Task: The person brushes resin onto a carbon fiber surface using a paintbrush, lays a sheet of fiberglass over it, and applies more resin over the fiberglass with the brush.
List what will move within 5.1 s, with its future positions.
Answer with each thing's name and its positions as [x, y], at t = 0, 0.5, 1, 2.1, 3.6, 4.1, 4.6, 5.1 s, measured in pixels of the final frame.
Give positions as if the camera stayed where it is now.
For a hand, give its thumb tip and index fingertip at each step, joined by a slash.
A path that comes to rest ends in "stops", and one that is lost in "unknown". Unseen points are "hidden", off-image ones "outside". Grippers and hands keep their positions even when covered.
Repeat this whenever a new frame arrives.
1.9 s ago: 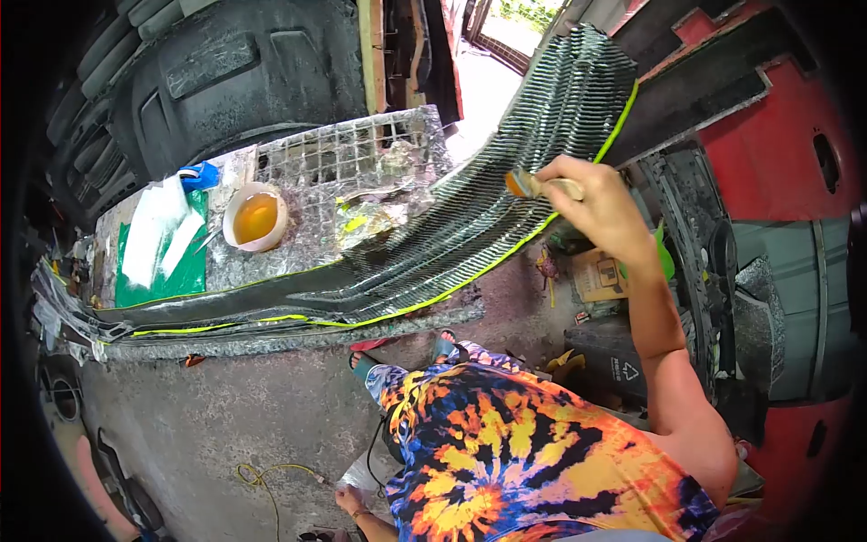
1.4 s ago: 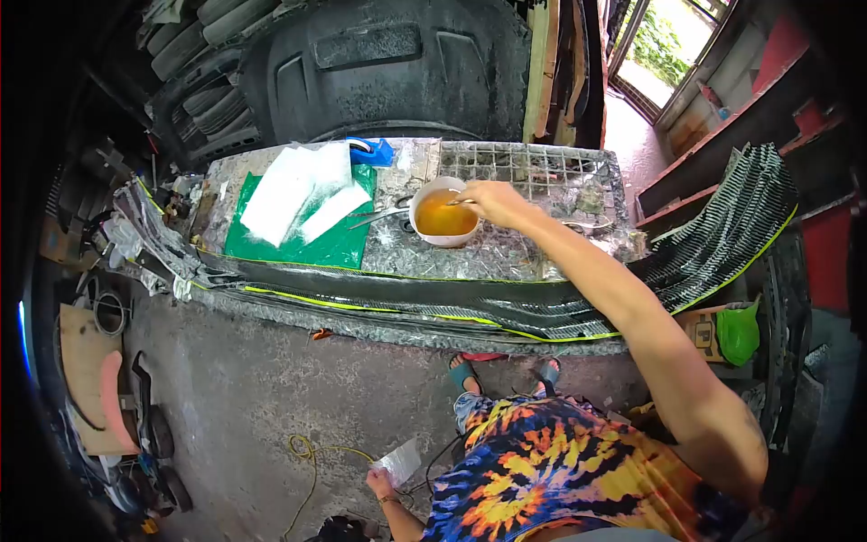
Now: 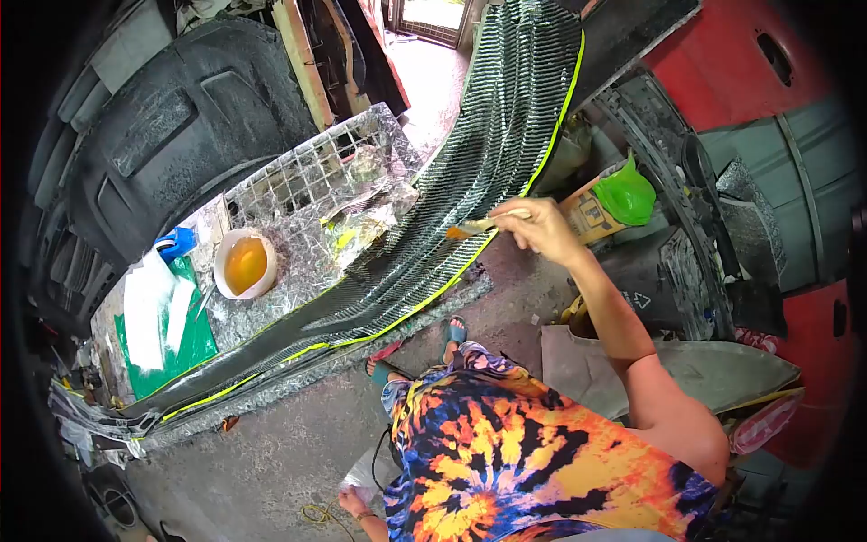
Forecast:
wooden-handled paintbrush: [484, 224] [521, 181] [394, 303] [442, 241] [432, 260] [349, 331] [363, 326] [354, 301]
white fiberglass sheet: [366, 473] [372, 475] [366, 481] [386, 476] [384, 480] [404, 477] [420, 481] [394, 477]
left hand: [351, 486]/[349, 488] [362, 488]/[361, 490] [357, 489]/[357, 492] [376, 483]/[377, 489] [374, 486]/[373, 490] [396, 487]/[397, 490] [413, 491]/[414, 494] [383, 487]/[385, 491]
right hand: [500, 220]/[493, 219] [540, 179]/[535, 173] [402, 304]/[403, 298] [449, 243]/[457, 231] [436, 269]/[432, 260] [360, 332]/[352, 326] [370, 330]/[365, 322] [372, 305]/[363, 297]

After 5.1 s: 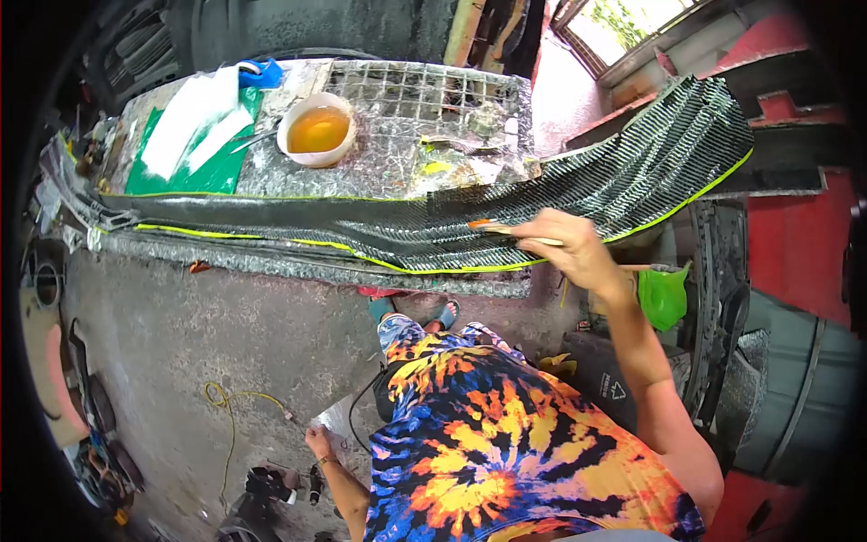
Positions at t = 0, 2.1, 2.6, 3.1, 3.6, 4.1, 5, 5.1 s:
wooden-handled paintbrush: [509, 232] [646, 181] [690, 146] [605, 225] [663, 219] [677, 205] [710, 172] [714, 168]
white fiberglass sheet: [335, 419] hidden hidden hidden [262, 373] [361, 373] [528, 121] [518, 174]
right hand: [527, 245]/[521, 233] [654, 147]/[662, 163] [688, 130]/[694, 146] [617, 225]/[610, 225] [678, 224]/[670, 221] [629, 274]/[622, 270] [638, 109]/[651, 115] [624, 144]/[630, 149]

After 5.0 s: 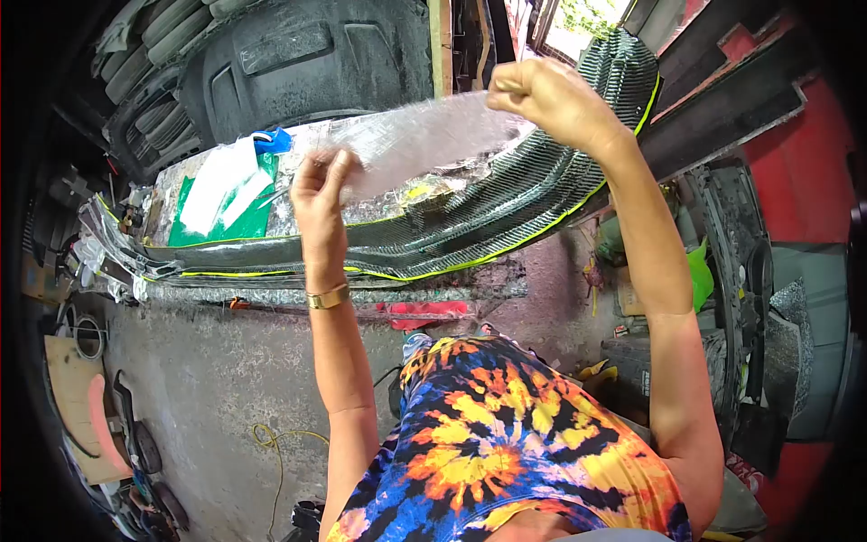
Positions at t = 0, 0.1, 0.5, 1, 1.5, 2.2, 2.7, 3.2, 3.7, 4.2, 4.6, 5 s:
wooden-handled paintbrush: [590, 119] [589, 114] [582, 187] [651, 233] [643, 236] [370, 173] [603, 177] [620, 188] [628, 187] [669, 207] [614, 200] [630, 183]
white fiberglass sheet: [420, 140] [439, 173] [492, 251] [431, 279] [284, 369] [341, 462] [315, 430] [286, 389] [289, 408] [297, 405] stops
left hand: [342, 159]/[344, 156] [372, 186]/[373, 190] [439, 267]/[437, 271] [383, 280]/[380, 277] [249, 382]/[246, 382] [328, 464]/[325, 465] [328, 375]/[326, 374] [279, 381]/[277, 381] [286, 391]/[283, 392] [287, 394]/[281, 396] [292, 401]/[288, 401] [293, 401]/[290, 400]
right hand: [491, 102]/[509, 101] [505, 129]/[514, 130] [532, 218]/[538, 219] [601, 254]/[607, 237] [658, 250]/[646, 242] [377, 175]/[377, 175] [618, 181]/[612, 175] [600, 203]/[620, 192] [609, 203]/[627, 192] [666, 216]/[667, 209] [614, 195]/[611, 203] [631, 178]/[629, 183]

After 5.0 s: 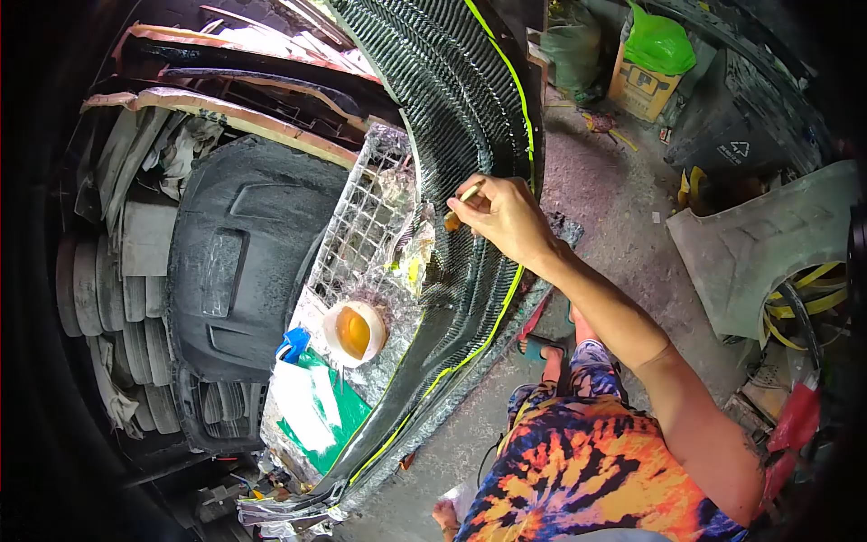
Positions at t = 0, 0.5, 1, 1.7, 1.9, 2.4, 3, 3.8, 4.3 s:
wooden-handled paintbrush: [462, 205] [469, 203] [469, 165] [402, 357] [359, 330] [445, 216] [442, 199] [456, 289] [445, 320]
white fiberglass sheet: [459, 499] [456, 495] [441, 504] [412, 344] [350, 276] [481, 255] [470, 249] stops
left hand: [450, 499]/[449, 499] [445, 499]/[444, 499] [437, 507]/[437, 507] [311, 450]/[306, 443] [274, 425]/[272, 421] [438, 340]/[442, 342] [431, 329]/[431, 338] stops
right hand: [453, 204]/[462, 203] [459, 207]/[474, 212] [460, 171]/[466, 170] [418, 399]/[378, 346] [393, 381]/[359, 329] [446, 265]/[453, 256] [444, 246]/[441, 241] [477, 297]/[455, 293] [470, 322]/[448, 319]

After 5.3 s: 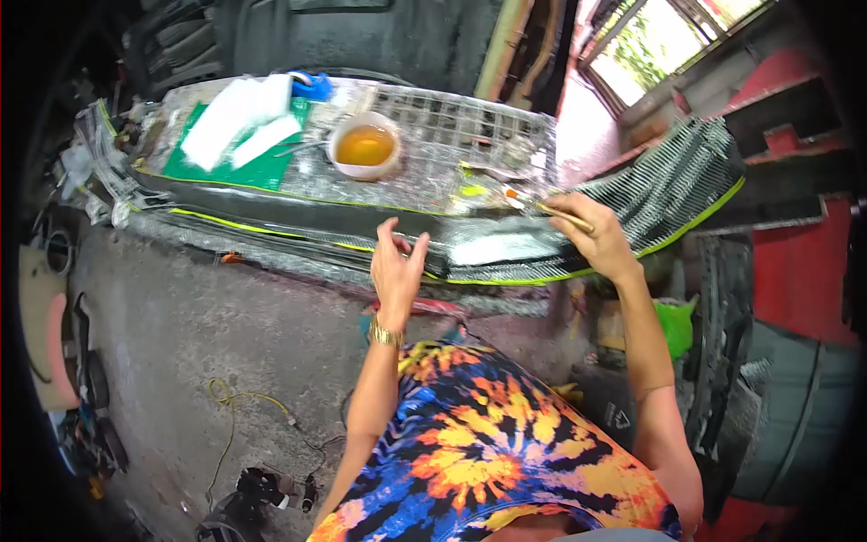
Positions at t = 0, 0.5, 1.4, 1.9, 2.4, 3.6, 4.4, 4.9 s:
wooden-handled paintbrush: [545, 207] [366, 141] [510, 234] [572, 235] [434, 218] [516, 235] [465, 237] [419, 154]
left hand: [422, 241]/[398, 230] [290, 408]/[291, 414] [271, 314]/[271, 318] [283, 350]/[283, 355] [282, 335]/[280, 340] [344, 390]/[346, 395] [354, 408]/[357, 410] [343, 413]/[344, 419]
right hand: [551, 222]/[548, 207] [369, 146]/[368, 141] [524, 236]/[520, 234] [572, 242]/[574, 236] [439, 228]/[441, 222] [513, 239]/[522, 235] [469, 237]/[472, 231] [425, 153]/[428, 151]

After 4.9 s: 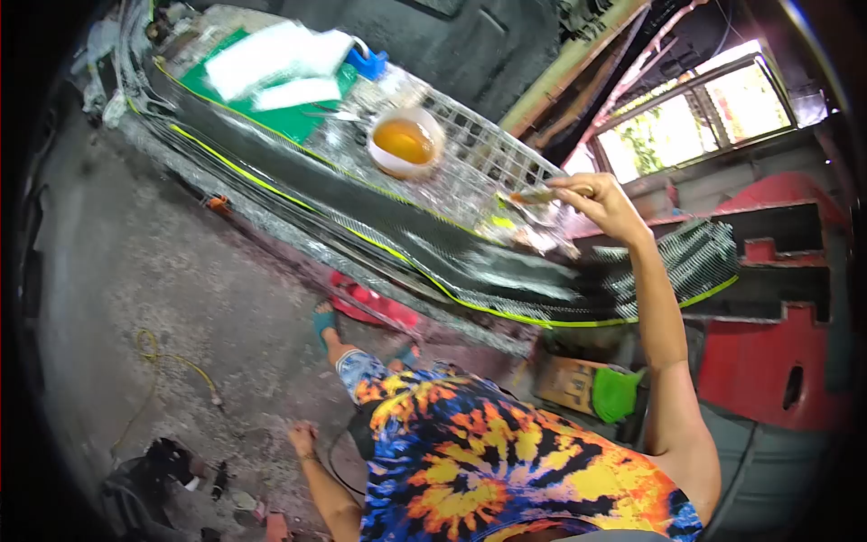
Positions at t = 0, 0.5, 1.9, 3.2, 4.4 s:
wooden-handled paintbrush: [547, 194] [412, 147] [627, 283] [563, 265] [542, 250]
left hand: [304, 421]/[306, 428] [262, 411]/[266, 417] [285, 383]/[286, 391] stops
right hand: [559, 197]/[553, 193] [413, 150]/[412, 145] [627, 288]/[628, 283] [572, 275]/[570, 266] [558, 245]/[554, 247]

